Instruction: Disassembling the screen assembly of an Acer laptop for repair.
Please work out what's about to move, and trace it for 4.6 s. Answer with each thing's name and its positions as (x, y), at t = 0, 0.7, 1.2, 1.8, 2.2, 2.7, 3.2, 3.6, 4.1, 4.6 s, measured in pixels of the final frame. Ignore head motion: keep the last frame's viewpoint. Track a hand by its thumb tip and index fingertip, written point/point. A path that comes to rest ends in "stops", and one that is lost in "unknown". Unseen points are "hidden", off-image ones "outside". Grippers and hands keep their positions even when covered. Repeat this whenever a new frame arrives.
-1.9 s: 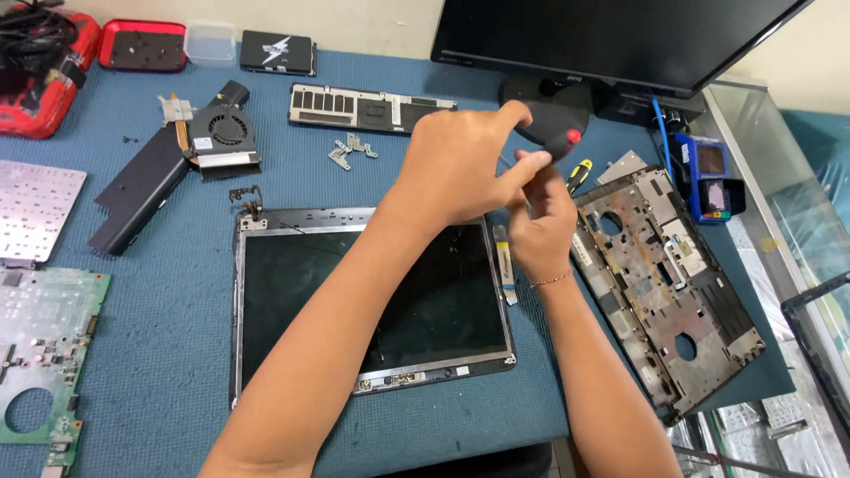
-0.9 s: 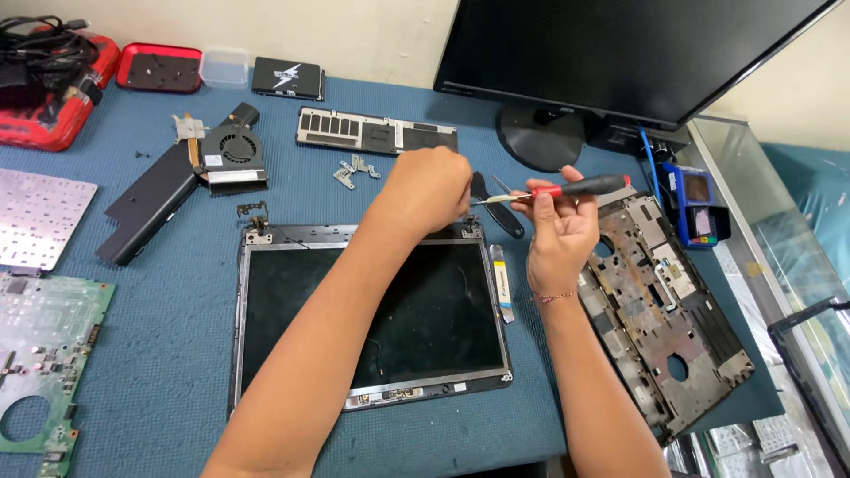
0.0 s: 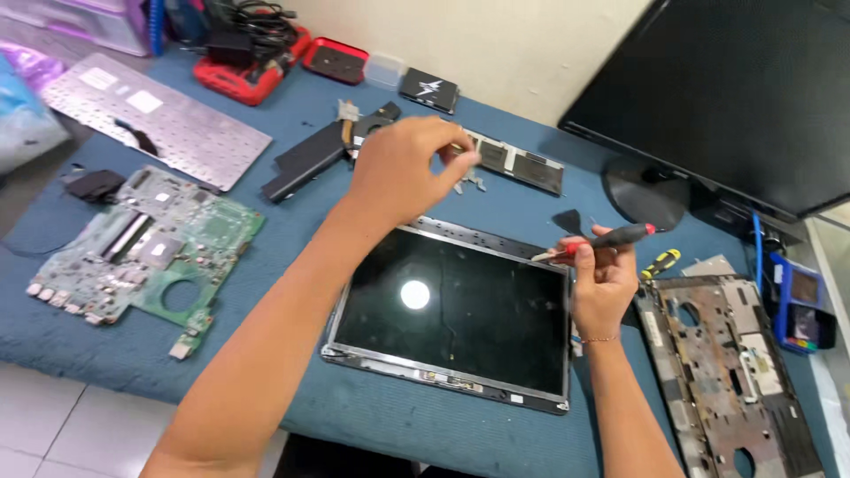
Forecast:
red and black screwdriver: (595, 242) (398, 159) (409, 165) (405, 167) (397, 169) (374, 171) (387, 183) (376, 162) (386, 155) (393, 149)
left hand: (471, 159)/(466, 156) (381, 179)/(377, 167) (378, 178)/(384, 171) (379, 178)/(385, 170) (380, 176)/(384, 155) (363, 148)/(401, 157) (452, 155)/(377, 138) (394, 143)/(391, 141) (392, 154)/(388, 131) (399, 162)/(363, 154)
right hand: (588, 246)/(600, 229) (378, 174)/(391, 161) (389, 177)/(401, 161) (386, 179)/(398, 160) (377, 185)/(397, 167) (378, 185)/(367, 184) (372, 181)/(379, 179) (370, 182)/(379, 146) (389, 177)/(390, 159) (373, 188)/(380, 179)

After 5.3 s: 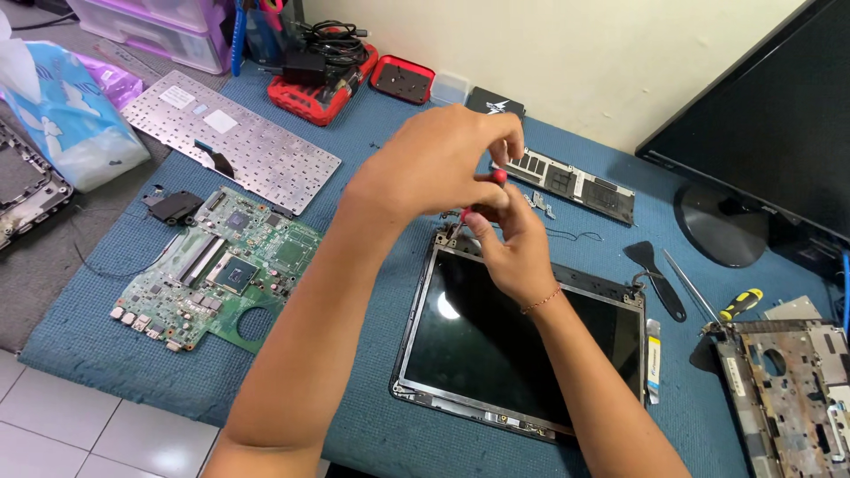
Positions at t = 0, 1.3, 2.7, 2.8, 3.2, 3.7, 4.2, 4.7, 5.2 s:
red and black screwdriver: (486, 194) (607, 160) (614, 184) (613, 186) (610, 187) (608, 187) (603, 187) (605, 185) (614, 178)
left hand: (502, 205)/(503, 161) (481, 193)/(482, 192) (509, 182)/(511, 178) (505, 179)/(508, 177) (509, 168)/(511, 171) (507, 183)/(511, 181) (491, 191)/(501, 172) (501, 182)/(510, 177) (518, 166)/(509, 169)
right hand: (464, 212)/(472, 187) (598, 167)/(620, 135) (587, 188)/(621, 179) (587, 187)/(620, 179) (586, 190)/(617, 179) (588, 189)/(622, 181) (579, 189)/(613, 182) (586, 189)/(617, 178) (597, 178)/(629, 166)

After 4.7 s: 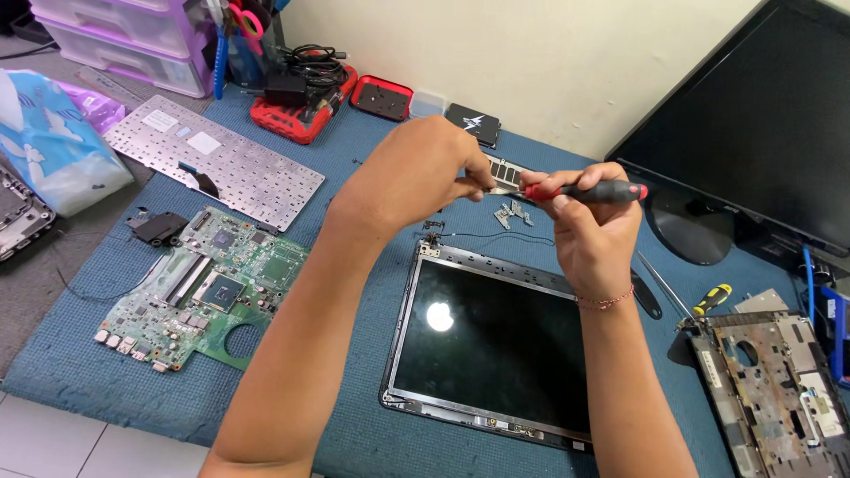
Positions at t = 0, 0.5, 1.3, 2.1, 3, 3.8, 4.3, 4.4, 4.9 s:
red and black screwdriver: (574, 193) (581, 186) (597, 175) (824, 180) (769, 347) (780, 355) (794, 350) (797, 347) (691, 343)
laptop screen assembly: (507, 349) (507, 349) (507, 349) (507, 349) (507, 349) (518, 357) (501, 347) (503, 348) (538, 367)
left hand: (478, 194)/(486, 189) (493, 179)/(485, 181) (402, 217)/(399, 204) (387, 182)/(387, 184) (618, 466)/(650, 402) outside/(653, 456) outside/(635, 450) outside/(639, 454) outside
right hand: (557, 197)/(585, 186) (566, 187)/(595, 175) (591, 171)/(616, 163) outside (744, 345)/(779, 341) (760, 341)/(793, 356) (772, 327)/(807, 344) (773, 331)/(805, 339) (661, 353)/(680, 323)

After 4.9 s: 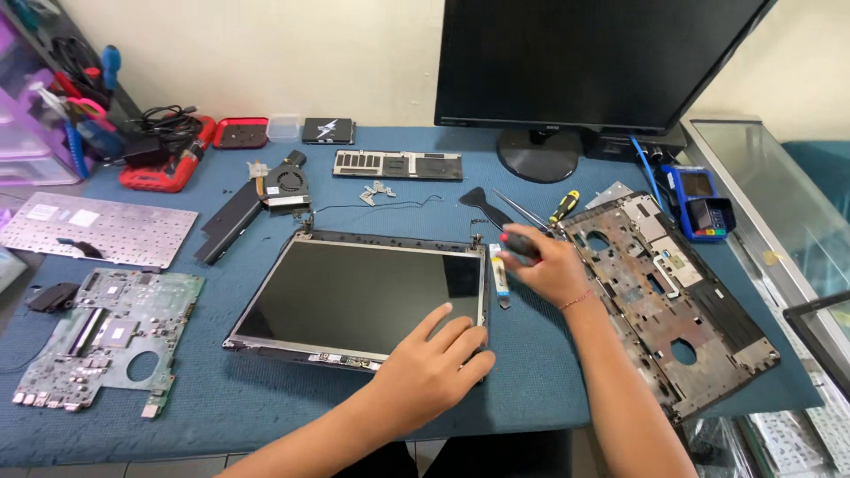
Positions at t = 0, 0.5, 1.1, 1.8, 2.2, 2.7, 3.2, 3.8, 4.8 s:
red and black screwdriver: (518, 244) (489, 274) (560, 305) (491, 297) (632, 325) (585, 348) (559, 357) (575, 364) (517, 344)
laptop screen assembly: (365, 299) (342, 309) (423, 291) (393, 273) (399, 289) (401, 277) (399, 276) (401, 282) (401, 284)
left hand: (480, 350)/(477, 360) (441, 382)/(444, 381) (453, 398)/(432, 391) (345, 327)/(341, 337) (361, 349)/(361, 356) (374, 341)/(376, 340) (373, 343)/(372, 333) (403, 336)/(399, 343) (391, 419)/(397, 365)
right hand: (500, 261)/(504, 231) (493, 269)/(478, 255) (543, 305)/(557, 273) (482, 277)/(487, 267) (612, 346)/(589, 327) (551, 350)/(570, 329) (517, 367)/(546, 332) (520, 353)/(581, 347) (472, 335)/(490, 352)

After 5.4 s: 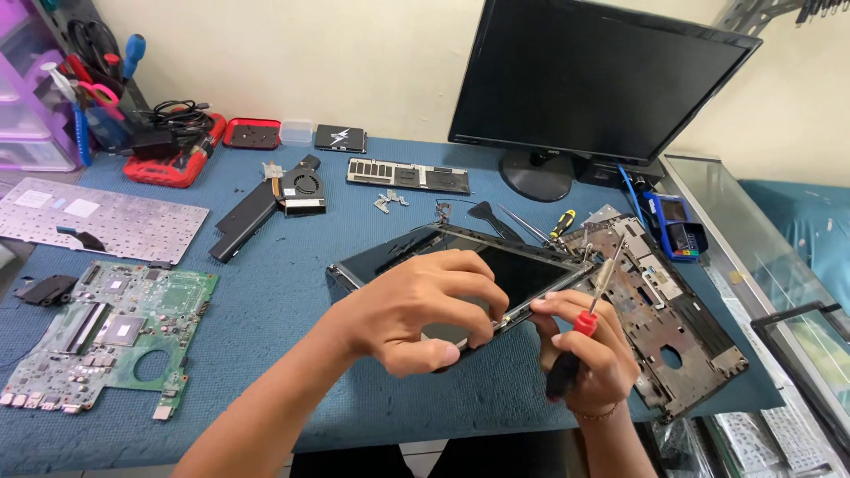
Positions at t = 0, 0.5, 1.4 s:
red and black screwdriver: (583, 328) (571, 331) (580, 368)
laptop screen assembly: (458, 276) (457, 299) (464, 312)
left hand: (461, 348)/(472, 348) (414, 332)/(416, 333) (357, 264)/(363, 233)
right hand: (537, 319)/(562, 340) (544, 344)/(547, 344) (545, 363)/(567, 359)

